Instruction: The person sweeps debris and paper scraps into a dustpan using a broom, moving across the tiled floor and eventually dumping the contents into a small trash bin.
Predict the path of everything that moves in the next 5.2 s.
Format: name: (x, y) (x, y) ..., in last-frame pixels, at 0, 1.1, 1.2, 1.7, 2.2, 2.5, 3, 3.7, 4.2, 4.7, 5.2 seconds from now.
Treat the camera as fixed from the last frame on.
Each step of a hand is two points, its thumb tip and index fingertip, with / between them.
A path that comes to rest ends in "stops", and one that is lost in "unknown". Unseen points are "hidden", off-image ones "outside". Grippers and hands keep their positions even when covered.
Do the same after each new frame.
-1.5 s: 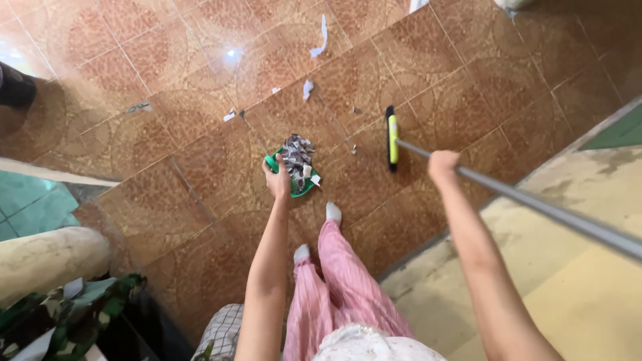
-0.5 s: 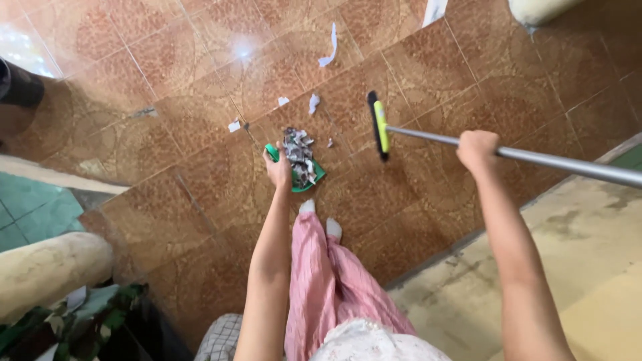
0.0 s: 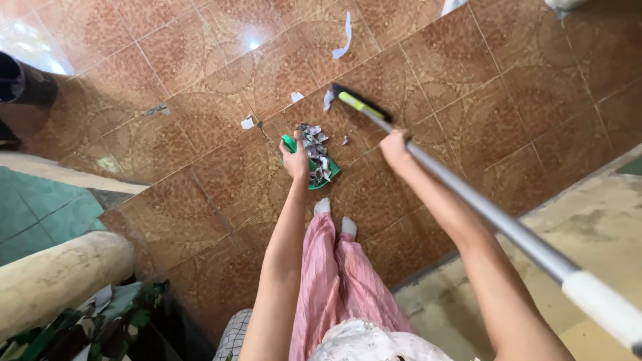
broom with grey handle and lime head: (451, 182) (437, 210) (441, 203) (486, 236) (451, 306) (400, 328) (404, 325) (442, 233) (439, 222) (411, 155) (344, 31)
green long-handled dustpan: (314, 164) (295, 179) (293, 179) (297, 180) (293, 178) (283, 178) (277, 173) (284, 173) (273, 172) (223, 158) (141, 70)
pile of crumpled paper scraps: (315, 151) (299, 172) (300, 176) (302, 170) (298, 173) (290, 173) (285, 168) (291, 166) (272, 170) (225, 151) (143, 62)
crumpled white paper piece: (328, 99) hidden hidden (325, 148) (325, 148) (325, 148) (325, 148) (325, 148) hidden hidden hidden
left hand: (297, 134)/(282, 140) (280, 150)/(267, 154) (280, 149)/(267, 154) (285, 157)/(271, 156) (279, 150)/(266, 146) (271, 156)/(261, 151) (267, 159)/(258, 156) (276, 155)/(262, 153) (263, 170)/(251, 168) (190, 161)/(186, 159) (111, 80)/(113, 84)
right hand: (393, 145)/(395, 143) (363, 183)/(364, 180) (364, 185)/(365, 185) (441, 216)/(446, 216) (414, 263)/(415, 265) (368, 271)/(370, 271) (379, 263)/(384, 274) (367, 178)/(370, 176) (366, 197)/(368, 197) (352, 158)/(359, 156) (280, 44)/(292, 42)

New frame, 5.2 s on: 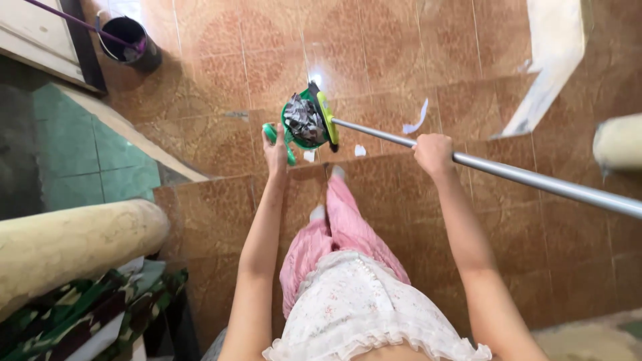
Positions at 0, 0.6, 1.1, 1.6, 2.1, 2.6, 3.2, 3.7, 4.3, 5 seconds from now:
broom with grey handle and lime head: (471, 161) (443, 27) outside outside outside outside outside outside outside outside
green long-handled dustpan: (300, 124) (280, 55) (247, 15) outside outside outside outside outside outside outside
pile of crumpled paper scraps: (304, 119) (280, 66) (254, 27) outside outside outside outside outside outside outside
left hand: (278, 126)/(272, 124) (255, 45)/(251, 51) (223, 6)/(223, 11) outside outside outside outside outside outside outside
right hand: (415, 147)/(423, 149) (369, 35)/outside outside outside outside outside outside outside outside outside

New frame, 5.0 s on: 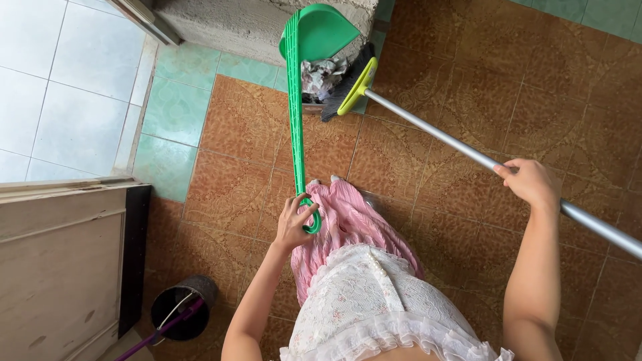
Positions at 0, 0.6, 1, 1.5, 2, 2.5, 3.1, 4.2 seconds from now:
broom with grey handle and lime head: (481, 159) (479, 151) (486, 141) (479, 141) (455, 162) (459, 152) (454, 163) (456, 262)
green long-handled dustpan: (309, 42) (287, 40) (289, 36) (288, 39) (249, 29) (217, 55) (233, 118) (305, 159)
left hand: (313, 225)/(318, 205) (313, 212)/(306, 197) (317, 203)/(309, 188) (314, 203)/(307, 189) (303, 194)/(288, 180) (274, 178)/(254, 167) (260, 175)/(244, 169) (265, 172)/(257, 165)
right hand: (495, 169)/(504, 172) (484, 156)/(488, 161) (509, 157)/(518, 159) (499, 161)/(503, 164) (452, 163)/(459, 165) (457, 161)/(462, 158) (409, 147)/(413, 143) (458, 257)/(449, 267)

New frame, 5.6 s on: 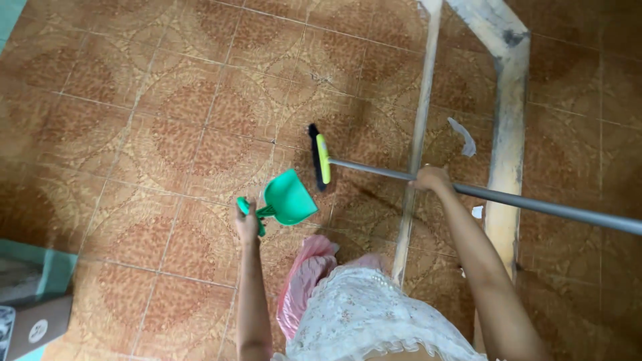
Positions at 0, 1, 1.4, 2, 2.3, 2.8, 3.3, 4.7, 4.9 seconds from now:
broom with grey handle and lime head: (466, 190) outside outside outside outside outside outside outside outside
green long-handled dustpan: (286, 200) (451, 155) (473, 112) (474, 28) outside outside outside (454, 8) (467, 4)
left hand: (252, 199)/(246, 197) (421, 185)/(412, 190) (446, 128)/(436, 136) (472, 38)/(453, 49) (471, 4)/(457, 18) outside outside (448, 17)/(436, 30) (460, 22)/(453, 33)
right hand: (408, 185)/(416, 178) (580, 102)/(584, 98) (593, 42)/(598, 42) outside outside outside outside outside outside

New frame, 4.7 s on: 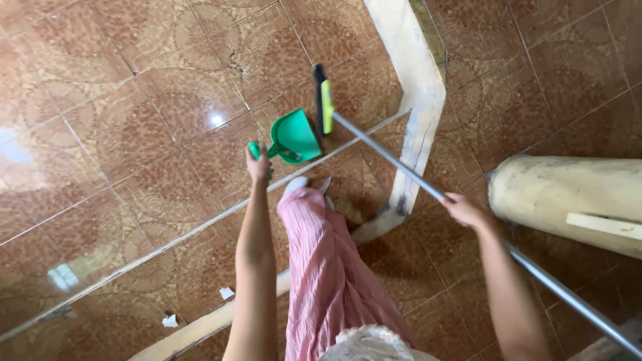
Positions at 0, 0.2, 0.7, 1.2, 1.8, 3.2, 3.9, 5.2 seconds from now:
broom with grey handle and lime head: (446, 201) (473, 211) (427, 289) (381, 340) outside outside outside outside
green long-handled dustpan: (293, 139) (283, 150) (224, 215) (174, 300) (173, 294) (195, 295) (140, 321) (71, 353)
long white paper strip: (326, 185) (326, 185) (326, 185) (326, 185) hidden (195, 280) (135, 305) (68, 338)
left hand: (264, 142)/(256, 141) (240, 161)/(237, 162) (167, 236)/(167, 232) (149, 298)/(143, 290) (164, 292)/(154, 279) (174, 294)/(165, 279) (115, 314)/(107, 300) (39, 355)/(43, 342)
right hand: (441, 200)/(439, 198) (477, 217)/(481, 214) (390, 248)/(391, 248) (343, 301)/(347, 300) (296, 359)/(304, 352) (296, 339)/(305, 314) (277, 357)/(282, 336) outside

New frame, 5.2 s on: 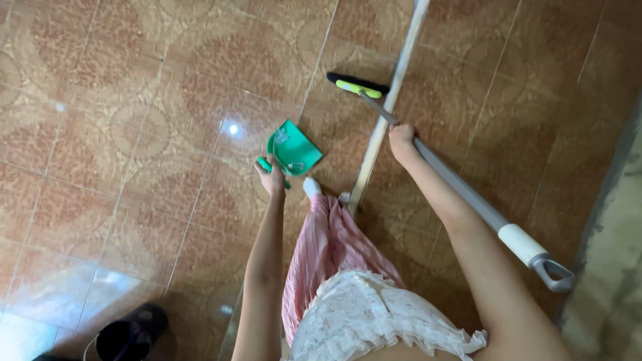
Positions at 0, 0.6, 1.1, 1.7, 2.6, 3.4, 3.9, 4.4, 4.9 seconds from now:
broom with grey handle and lime head: (441, 169) (423, 247) (390, 325) (408, 328) (402, 356) outside outside outside outside
green long-handled dustpan: (291, 150) (284, 208) (269, 234) (262, 257) (248, 299) (228, 315) (215, 319) (192, 315) (193, 279)
long white paper strip: (281, 137) (274, 196) (263, 220) (256, 243) (245, 283) (217, 301) (202, 302) (186, 302) hidden
small white paper scrap: (344, 198) (344, 198) (344, 198) (344, 198) (292, 290) (240, 308) (240, 308) (240, 308) hidden
left hand: (273, 156)/(267, 161) (265, 205)/(250, 203) (267, 230)/(254, 222) (245, 264)/(238, 257) (239, 286)/(223, 276) (215, 310)/(205, 299) (213, 302)/(201, 291) (164, 308)/(162, 296) (186, 265)/(177, 253)
right hand: (401, 137)/(400, 126) (380, 194)/(383, 180) (350, 273)/(351, 262) (373, 287)/(374, 269) (355, 321)/(360, 315) (369, 354)/(374, 343) outside outside (300, 338)/(305, 332)

